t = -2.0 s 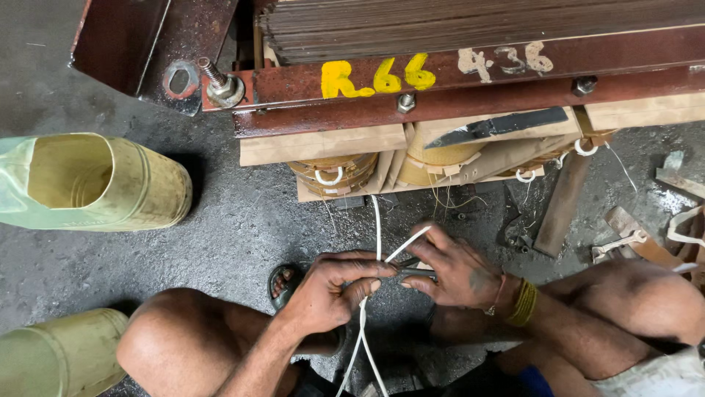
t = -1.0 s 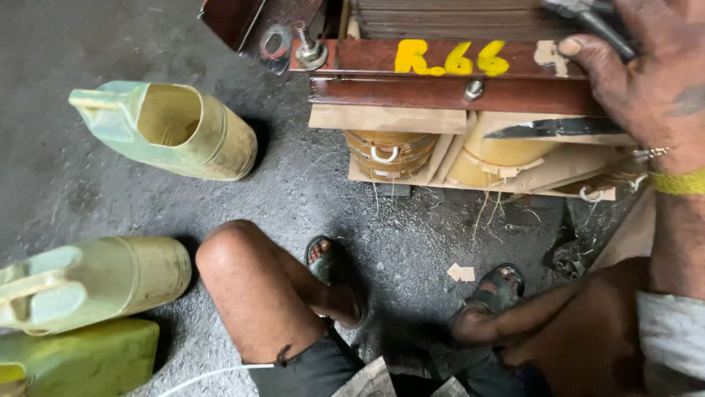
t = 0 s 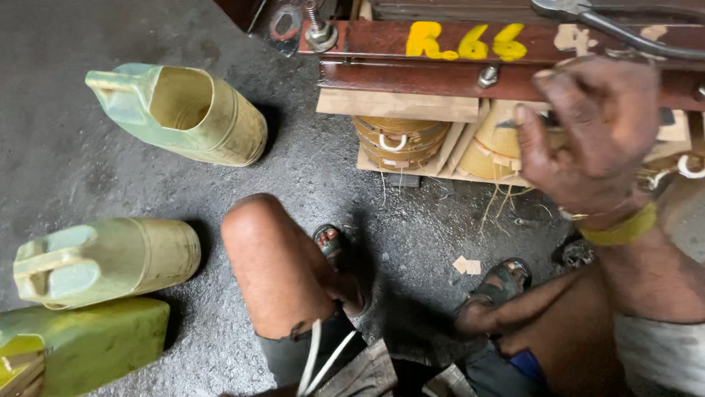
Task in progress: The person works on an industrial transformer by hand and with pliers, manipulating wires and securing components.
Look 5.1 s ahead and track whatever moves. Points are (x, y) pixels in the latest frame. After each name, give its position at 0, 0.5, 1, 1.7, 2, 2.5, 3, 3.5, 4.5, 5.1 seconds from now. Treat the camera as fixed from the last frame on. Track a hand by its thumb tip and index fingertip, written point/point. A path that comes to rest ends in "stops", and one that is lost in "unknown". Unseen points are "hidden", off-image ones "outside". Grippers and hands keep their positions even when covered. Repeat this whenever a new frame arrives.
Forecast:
long doubled white sleeving: (316, 355) (352, 344) (356, 322) stops
short white insulating sleeve: hidden (404, 287) (398, 229) (401, 234) (381, 252) (380, 259) (392, 256) (392, 211) (393, 200) (391, 194)
short white insulating sleeve: hidden hidden hidden (349, 221) (347, 240) (350, 243) (353, 245) (374, 214) (375, 209) (379, 207)
left hand: (296, 326)/(312, 283) (398, 288)/(400, 261) (385, 210)/(393, 205) (379, 193)/(382, 191) (378, 214)/(383, 212) (385, 221)/(387, 217) (389, 215)/(390, 214) (397, 172)/(393, 173) (390, 164)/(392, 164) (399, 160)/(392, 160)
right hand: (512, 111)/(523, 87) (430, 218)/(435, 199) (415, 189)/(413, 180) (394, 190)/(389, 190) (391, 198)/(388, 196) (386, 201)/(384, 199) (386, 192)/(384, 192) (394, 149)/(390, 151) (401, 152)/(392, 154) (395, 187)/(388, 196)

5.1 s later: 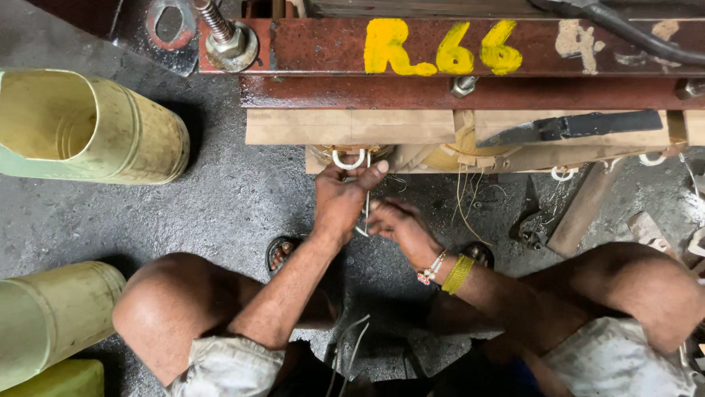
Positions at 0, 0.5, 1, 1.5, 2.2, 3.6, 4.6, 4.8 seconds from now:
short white insulating sleeve: (368, 196) (365, 193) (366, 195) (365, 196) (366, 191) (375, 169) stops
short white insulating sleeve: (359, 229) (353, 223) (353, 230) (352, 231) (353, 232) (345, 242) (344, 223) (331, 250)
left hand: (379, 170)/(370, 169) (373, 168)/(367, 161) (364, 170)/(373, 168) (360, 168)/(370, 167) (368, 171)/(370, 173) (337, 223)/(317, 199) (351, 218)/(351, 216) (350, 217)/(351, 213)
right hand: (376, 201)/(367, 209) (364, 228)/(363, 240) (364, 232)/(366, 244) (361, 231)/(367, 245) (360, 232)/(366, 245) (360, 194)/(357, 191) (350, 200)/(347, 197) (348, 203)/(346, 200)

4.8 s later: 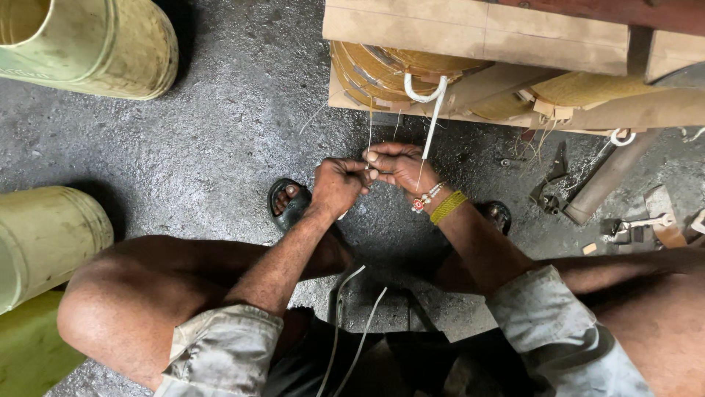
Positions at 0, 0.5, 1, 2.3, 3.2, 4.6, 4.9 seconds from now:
short white insulating sleeve: (346, 210) (371, 190) (376, 157) (387, 149) (385, 149) (371, 162) (370, 162)
left hand: (372, 174)/(373, 170) (372, 155)/(380, 158) (380, 120)/(379, 116) (379, 123)/(380, 119) (379, 121)/(384, 122) (374, 139)/(377, 136) (374, 135)/(377, 136)
right hand: (373, 157)/(368, 153) (382, 139)/(369, 152) (376, 150)/(384, 137) (389, 143)/(402, 118) (380, 150)/(399, 125) (380, 114)/(384, 123) (381, 115)/(380, 117)

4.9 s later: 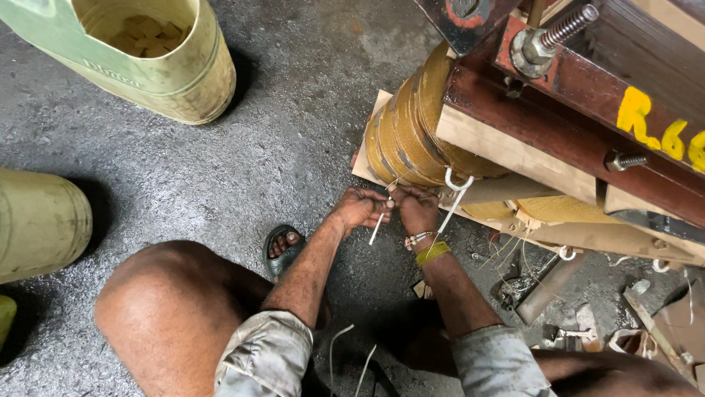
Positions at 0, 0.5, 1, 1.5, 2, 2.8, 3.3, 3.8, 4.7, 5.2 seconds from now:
short white insulating sleeve: (454, 206) (454, 206) (454, 206) (454, 206) (454, 206) (454, 206) (454, 206) (454, 206) (461, 194) (450, 188)
short white insulating sleeve: (379, 223) (380, 222) (386, 221) (387, 215) (390, 218) (395, 211) (392, 199) (402, 201) (411, 187) (411, 184)
left hand: (390, 203)/(389, 204) (387, 197)/(388, 200) (392, 196)/(395, 195) (398, 198)/(396, 195) (400, 197)/(396, 195) (403, 191)/(398, 197) (399, 190)/(401, 191) (402, 183)/(406, 189) (419, 207)/(423, 201) (425, 194)/(433, 195)
right hand: (397, 188)/(395, 190) (389, 198)/(386, 199) (402, 207)/(395, 194) (387, 219)/(394, 208) (395, 215)/(402, 203) (401, 217)/(407, 207) (392, 227)/(388, 228) (404, 229)/(401, 233) (446, 212)/(443, 210) (441, 196)/(437, 196)

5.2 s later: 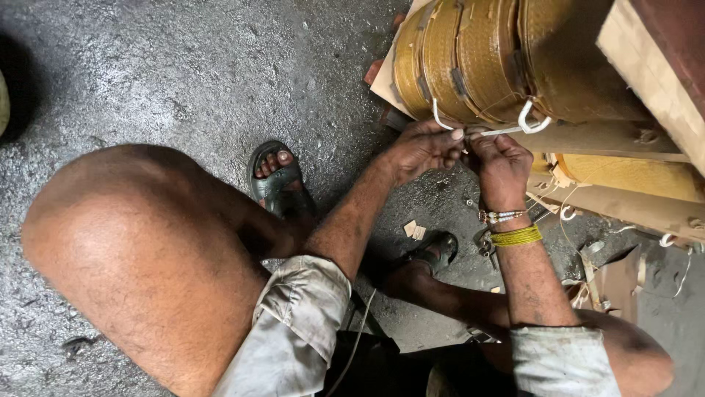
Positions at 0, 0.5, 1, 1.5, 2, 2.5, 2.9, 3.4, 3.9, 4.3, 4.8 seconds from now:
short white insulating sleeve: (507, 131) (498, 131) (489, 131) (488, 127) (492, 132) (493, 128) (495, 128) (494, 127) (497, 128) (483, 122) (508, 127)
left hand: (459, 133)/(462, 137) (458, 134)/(466, 143) (453, 124)/(459, 136) (453, 129)/(461, 132) (461, 130)/(466, 132) (457, 130)/(463, 133) (452, 131)/(461, 131) (456, 128)/(463, 133) (462, 125)/(463, 128) (465, 162)/(465, 140) (453, 140)/(454, 132)
right hand: (477, 139)/(472, 138) (480, 129)/(475, 131) (470, 136)/(473, 134) (477, 132)/(479, 131) (483, 130)/(480, 127) (471, 137)/(469, 137) (476, 134)/(476, 139) (478, 133)/(480, 136) (477, 138)/(473, 141) (464, 139)/(455, 119) (477, 142)/(480, 135)

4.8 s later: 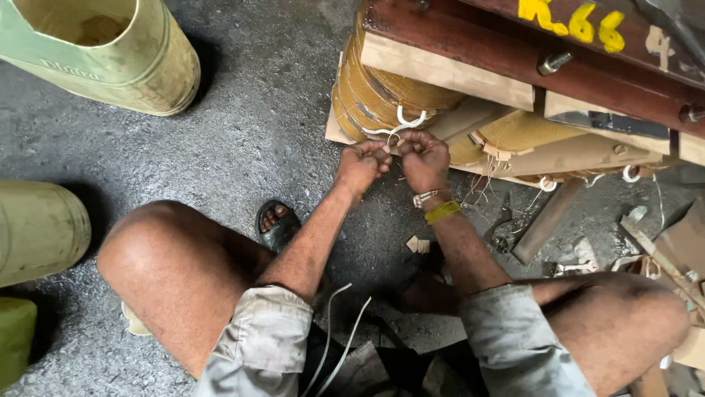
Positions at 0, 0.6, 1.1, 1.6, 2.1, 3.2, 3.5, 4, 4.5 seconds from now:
short white insulating sleeve: (408, 125) (400, 132) (407, 128) (400, 127) (406, 129) (403, 132) (403, 132) (398, 135) (398, 135)
left hand: (384, 151)/(386, 146) (381, 155)/(384, 153) (364, 152)/(380, 116) (362, 157)/(377, 121) (365, 150)/(382, 119) (369, 146)/(379, 123) (370, 143)/(379, 125) stops
right hand: (402, 146)/(402, 140) (404, 150)/(404, 147) (399, 146)/(407, 134) (390, 137)/(395, 134) (392, 140)/(395, 138) (394, 152)/(386, 150) (381, 145)/(389, 138) (385, 140)/(379, 139) (389, 144)/(394, 145)

